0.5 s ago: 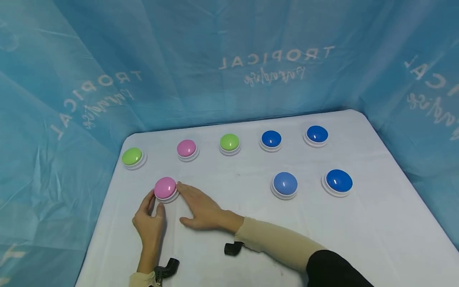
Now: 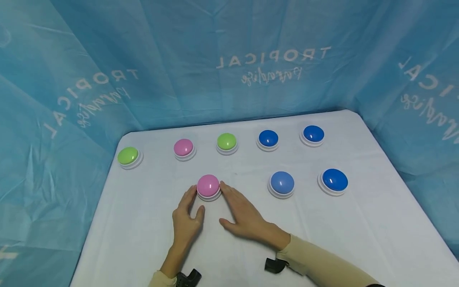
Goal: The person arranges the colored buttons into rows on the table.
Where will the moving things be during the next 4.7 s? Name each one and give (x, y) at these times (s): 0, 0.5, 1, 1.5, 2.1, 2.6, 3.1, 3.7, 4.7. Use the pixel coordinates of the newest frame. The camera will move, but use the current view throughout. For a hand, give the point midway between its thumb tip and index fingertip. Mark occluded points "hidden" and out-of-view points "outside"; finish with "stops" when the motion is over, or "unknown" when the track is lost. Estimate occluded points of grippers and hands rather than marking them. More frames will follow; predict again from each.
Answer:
pink button with white base: (209, 187) (227, 184) (232, 184) stops
left hand: (199, 197) (220, 196) (224, 194) (222, 194) (222, 194) (222, 194) (221, 194) (198, 200) (122, 173)
right hand: (221, 203) (238, 201) (242, 199) (241, 200) (241, 200) (241, 200) (241, 199) (196, 217) (139, 170)

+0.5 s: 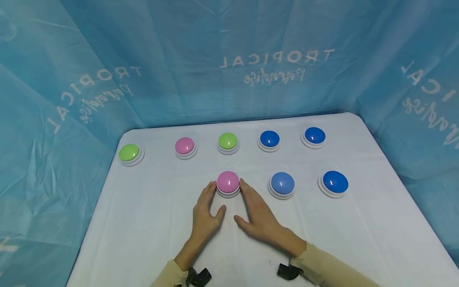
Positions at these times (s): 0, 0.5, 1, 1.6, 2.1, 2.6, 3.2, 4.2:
left hand: (220, 195) (224, 193) (222, 194) (223, 193) (222, 193) (221, 194) (198, 199) (124, 170)
right hand: (239, 200) (243, 199) (242, 199) (242, 200) (242, 200) (241, 198) (197, 216) (141, 168)

